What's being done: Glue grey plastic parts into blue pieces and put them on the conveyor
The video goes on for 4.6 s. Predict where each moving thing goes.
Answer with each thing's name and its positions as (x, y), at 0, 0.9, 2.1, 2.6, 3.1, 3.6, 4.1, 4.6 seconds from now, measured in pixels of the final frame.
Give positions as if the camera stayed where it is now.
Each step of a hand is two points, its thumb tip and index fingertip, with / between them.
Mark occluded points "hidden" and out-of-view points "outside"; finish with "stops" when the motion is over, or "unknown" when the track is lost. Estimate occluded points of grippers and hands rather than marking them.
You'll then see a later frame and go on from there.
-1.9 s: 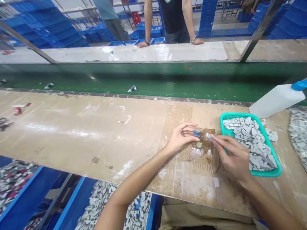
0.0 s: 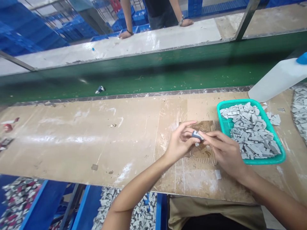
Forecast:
blue plastic piece: (197, 136) (187, 127) (100, 82) stops
small grey plastic part: hidden hidden (224, 112) (200, 136) (204, 135) (199, 136) (197, 137) (196, 138)
left hand: (203, 141)/(197, 124) (186, 124)/(184, 123) (185, 101)/(185, 97) (168, 108)/(171, 105) (144, 107)/(143, 102) (182, 105)/(185, 102) (184, 93)/(189, 91) (185, 93)/(190, 91)
right hand: (211, 140)/(198, 132) (248, 114)/(244, 103) (228, 112)/(225, 116) (205, 136)/(199, 134) (210, 134)/(199, 129) (202, 138)/(197, 137) unknown

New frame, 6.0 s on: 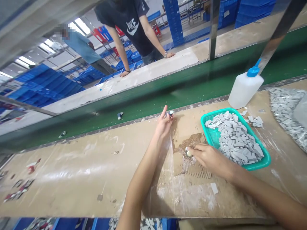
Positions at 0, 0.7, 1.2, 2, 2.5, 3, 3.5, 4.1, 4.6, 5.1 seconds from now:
blue plastic piece: (170, 114) (159, 159) (146, 163) (181, 123) (169, 100) (120, 116) stops
small grey plastic part: hidden hidden hidden hidden hidden hidden (209, 123) (188, 143) (187, 151) (185, 154)
left hand: (171, 113)/(168, 106) (190, 159)/(185, 145) (188, 161)/(180, 148) (183, 126)/(179, 119) (170, 100)/(169, 100) (165, 121)/(165, 117) (162, 123)/(163, 118) stops
right hand: (195, 153)/(186, 150) (198, 149)/(185, 146) (197, 154)/(180, 151) (196, 142)/(187, 132) (205, 135)/(196, 129) (220, 127)/(213, 124) (213, 127)/(210, 127) (188, 148)/(189, 144) (191, 152)/(187, 149) (188, 158)/(188, 157)

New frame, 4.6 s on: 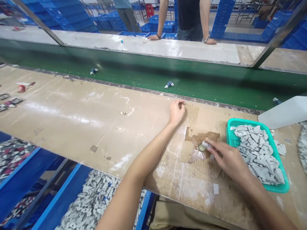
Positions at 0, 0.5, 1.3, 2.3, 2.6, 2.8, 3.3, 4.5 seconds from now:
blue plastic piece: (277, 101) (277, 101) (277, 101) (250, 91) (242, 88) (223, 99) (213, 142) (231, 137)
small grey plastic part: (205, 144) (201, 146) (201, 144) (202, 144) (203, 143) (205, 142) (213, 143) hidden
left hand: (181, 106)/(185, 103) (181, 106)/(185, 104) (182, 106)/(186, 104) (237, 98)/(249, 96) (230, 98)/(232, 93) (211, 104)/(210, 102) (212, 153)/(202, 140) (206, 136)/(203, 128)
right hand: (210, 147)/(204, 142) (206, 151)/(203, 151) (208, 151)/(199, 145) (207, 148)/(201, 146) (208, 148)/(202, 146) (212, 148)/(202, 145) (222, 151)/(216, 143) (227, 141)/(223, 130)

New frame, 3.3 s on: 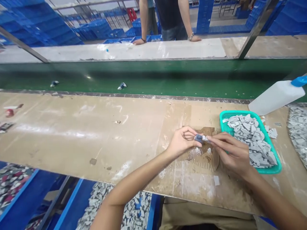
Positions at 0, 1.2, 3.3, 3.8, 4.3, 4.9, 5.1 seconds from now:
blue plastic piece: (199, 138) (207, 131) (227, 73) stops
handful of grey plastic parts: hidden hidden hidden hidden (121, 208) (237, 125) (239, 128)
left hand: (206, 147)/(196, 137) (198, 133)/(195, 125) unknown
right hand: (215, 144)/(207, 138) (218, 134)/(213, 124) (255, 125)/(248, 115) (267, 122)/(263, 111) (274, 122)/(273, 110) (258, 134)/(251, 128) (252, 136)/(249, 129)

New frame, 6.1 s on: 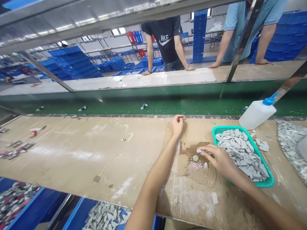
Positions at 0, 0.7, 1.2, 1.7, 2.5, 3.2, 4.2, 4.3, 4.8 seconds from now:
blue plastic piece: (245, 109) (245, 109) (245, 109) (245, 109) (209, 108) (186, 135) (195, 156) (194, 156) (188, 148)
small grey plastic part: (199, 151) (194, 155) (193, 155) (194, 152) (195, 151) (196, 149) (193, 154) (192, 154) hidden
left hand: (181, 118)/(184, 116) (181, 118)/(185, 118) (181, 118)/(185, 118) (181, 118)/(184, 116) (208, 108)/(214, 110) (191, 137)/(188, 134) (198, 162)/(197, 155) (198, 163)/(197, 155) (189, 147)/(191, 143)
right hand: (203, 151)/(197, 150) (198, 159)/(194, 160) (197, 160)/(195, 161) (201, 158)/(192, 154) (201, 156)/(194, 153) (203, 154)/(194, 150) (206, 158)/(192, 153) (205, 157)/(191, 155) (214, 146)/(210, 134)

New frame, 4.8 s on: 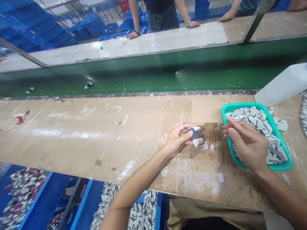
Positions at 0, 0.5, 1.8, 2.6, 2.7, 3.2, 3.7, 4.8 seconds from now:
blue plastic piece: (194, 134) (197, 97) (159, 80) stops
small grey plastic part: hidden hidden (215, 149) (207, 137) (206, 136) (208, 135) (198, 139) (198, 138)
left hand: (195, 132)/(196, 127) (195, 97)/(190, 94) (223, 150)/(224, 135) (213, 141)/(208, 134) (213, 140)/(208, 135) (178, 109)/(179, 107) (174, 110)/(177, 107) unknown
right hand: (227, 131)/(224, 117) (257, 115)/(249, 108) (221, 140)/(214, 144) (208, 142)/(205, 141) (208, 142)/(204, 140) (210, 139)/(208, 135) (205, 145)/(197, 142) (209, 144)/(197, 139)

